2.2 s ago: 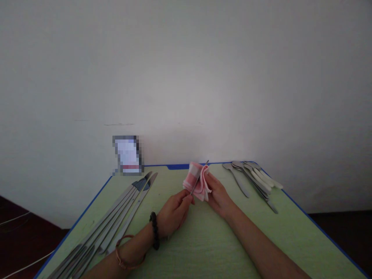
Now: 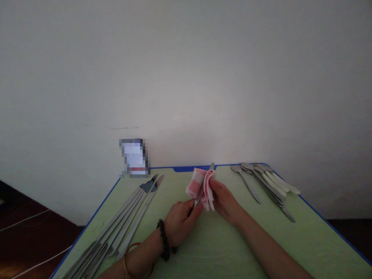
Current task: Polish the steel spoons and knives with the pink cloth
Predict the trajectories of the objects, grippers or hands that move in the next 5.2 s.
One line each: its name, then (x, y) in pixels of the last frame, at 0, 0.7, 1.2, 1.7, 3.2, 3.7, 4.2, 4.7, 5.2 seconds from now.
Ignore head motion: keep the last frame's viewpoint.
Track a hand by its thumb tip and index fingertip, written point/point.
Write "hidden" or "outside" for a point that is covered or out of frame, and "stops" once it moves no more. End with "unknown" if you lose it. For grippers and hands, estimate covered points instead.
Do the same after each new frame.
steel table knife: (196, 203) (197, 203) (196, 206) (203, 207) (202, 205) (202, 205) (202, 205) (200, 207) (197, 203)
pink checked cloth: (201, 187) (204, 183) (203, 188) (210, 182) (208, 188) (207, 188) (207, 190) (207, 189) (204, 190)
left hand: (201, 204)/(193, 217) (202, 204)/(194, 217) (203, 214)/(195, 223) (206, 218)/(201, 228) (204, 210)/(202, 224) (204, 211)/(201, 225) (205, 212)/(200, 222) (203, 208)/(196, 224) (202, 207)/(202, 221)
right hand: (209, 178)/(204, 185) (213, 174)/(205, 177) (208, 181)/(202, 181) (217, 172)/(210, 176) (212, 172)/(202, 173) (211, 174)/(206, 177) (209, 180)/(209, 183) (209, 179)/(209, 183) (209, 179)/(203, 181)

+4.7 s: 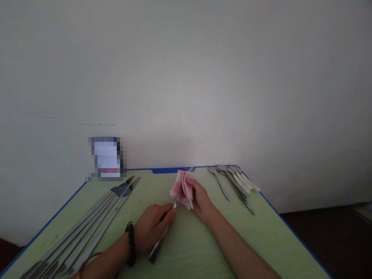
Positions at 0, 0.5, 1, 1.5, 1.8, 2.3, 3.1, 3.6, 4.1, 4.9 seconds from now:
right hand: (186, 179)/(185, 183) (185, 179)/(180, 181) (186, 177)/(179, 178) (187, 177)/(182, 182) (187, 176)/(182, 182) (188, 175)/(183, 182) (188, 173)/(178, 174) (188, 174)/(178, 177) stops

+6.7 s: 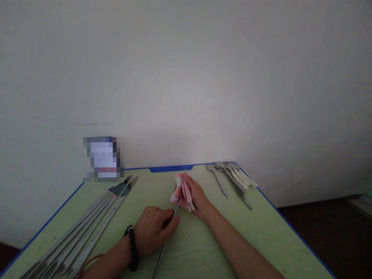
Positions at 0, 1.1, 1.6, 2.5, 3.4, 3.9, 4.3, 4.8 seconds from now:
steel table knife: (174, 214) (175, 215) (175, 225) (175, 221) (174, 217) (173, 214) (177, 215) (178, 196)
pink checked cloth: (183, 191) (183, 194) (188, 187) (186, 186) (185, 187) (181, 190) (192, 183) (186, 185)
left hand: (178, 216)/(167, 230) (175, 219)/(170, 226) (178, 227)/(170, 237) (178, 225)/(168, 236) (178, 219)/(166, 232) (177, 215)/(166, 230) (178, 229)/(184, 220) (176, 209)/(183, 196)
right hand: (184, 173)/(178, 184) (183, 173)/(178, 185) (194, 167)/(188, 174) (192, 168)/(184, 174) (191, 168)/(183, 173) (185, 171)/(176, 181) (199, 167)/(193, 173) (192, 167)/(186, 175)

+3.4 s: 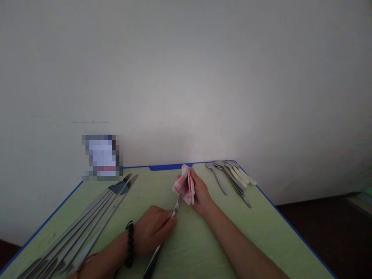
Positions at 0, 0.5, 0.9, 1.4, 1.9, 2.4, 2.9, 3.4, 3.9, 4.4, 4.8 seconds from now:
steel table knife: (174, 215) (172, 212) (176, 212) (178, 193) (186, 195) (192, 170) (190, 169) (189, 168) (186, 169) stops
pink checked cloth: (185, 184) (181, 188) (192, 181) (185, 183) (189, 181) (180, 182) (177, 185) (174, 186) (174, 188) stops
left hand: (178, 216)/(166, 229) (177, 212)/(166, 227) (178, 226)/(184, 217) (176, 206)/(183, 194) (180, 216)/(187, 207) (169, 192)/(172, 193) (171, 194)/(170, 205) (170, 192)/(169, 202) (172, 193)/(170, 205) (172, 192)/(169, 204) (172, 192)/(170, 207)
right hand: (190, 166)/(183, 170) (185, 169)/(176, 179) (199, 165)/(193, 171) (192, 165)/(186, 173) (195, 164)/(188, 172) (189, 168)/(180, 168) (182, 173)/(177, 178) (174, 184)/(171, 179) (173, 182)/(168, 183) (168, 189)/(167, 177) (176, 178)/(168, 178)

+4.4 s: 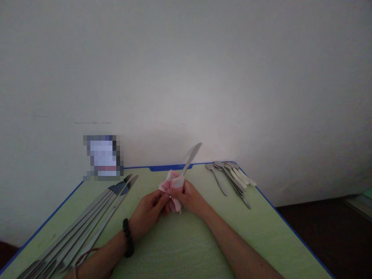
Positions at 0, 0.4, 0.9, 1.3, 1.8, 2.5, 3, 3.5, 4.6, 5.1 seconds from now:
steel table knife: (185, 170) (185, 170) (182, 167) (182, 167) (182, 169) (181, 178) (176, 181) (178, 196) (171, 207) (170, 205)
left hand: (172, 193)/(169, 204) (172, 193)/(170, 207) (172, 193)/(169, 206) (171, 191)/(168, 205) (171, 191)/(170, 206) (176, 204)/(173, 217) (177, 203)/(174, 217) (176, 220)/(172, 227) (176, 201)/(167, 227) (176, 200)/(168, 225)
right hand: (168, 189)/(168, 178) (176, 179)/(168, 179) (167, 190)/(166, 178) (167, 189)/(166, 186) (170, 186)/(171, 193) (176, 178)/(173, 184) (171, 183)/(170, 189) (182, 173)/(179, 181) (182, 173)/(178, 180) (178, 176)/(175, 186)

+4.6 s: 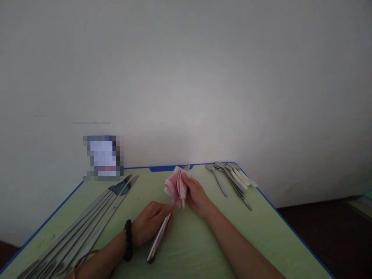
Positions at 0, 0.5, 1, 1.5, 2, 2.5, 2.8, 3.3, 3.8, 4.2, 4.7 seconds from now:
pink checked cloth: (176, 186) (175, 189) (185, 182) (176, 189) (177, 189) (183, 184) (185, 184) (183, 184) (179, 187) (182, 184) (177, 188)
left hand: (176, 201)/(167, 228) (176, 201)/(168, 226) (178, 209)/(167, 230) (174, 196)/(167, 217) (177, 204)/(164, 218) (173, 217)/(164, 226) (174, 218)/(164, 227) (177, 214)/(166, 225) (177, 213)/(166, 222) (175, 223)/(162, 229) (174, 202)/(166, 215)
right hand: (183, 173)/(178, 181) (178, 177)/(175, 186) (190, 167)/(185, 171) (181, 175)/(178, 186) (183, 173)/(177, 185) (189, 169)/(184, 175) (190, 168)/(185, 173) (188, 169)/(183, 175) (184, 172)/(180, 181) (187, 170)/(181, 178) (181, 174)/(178, 178)

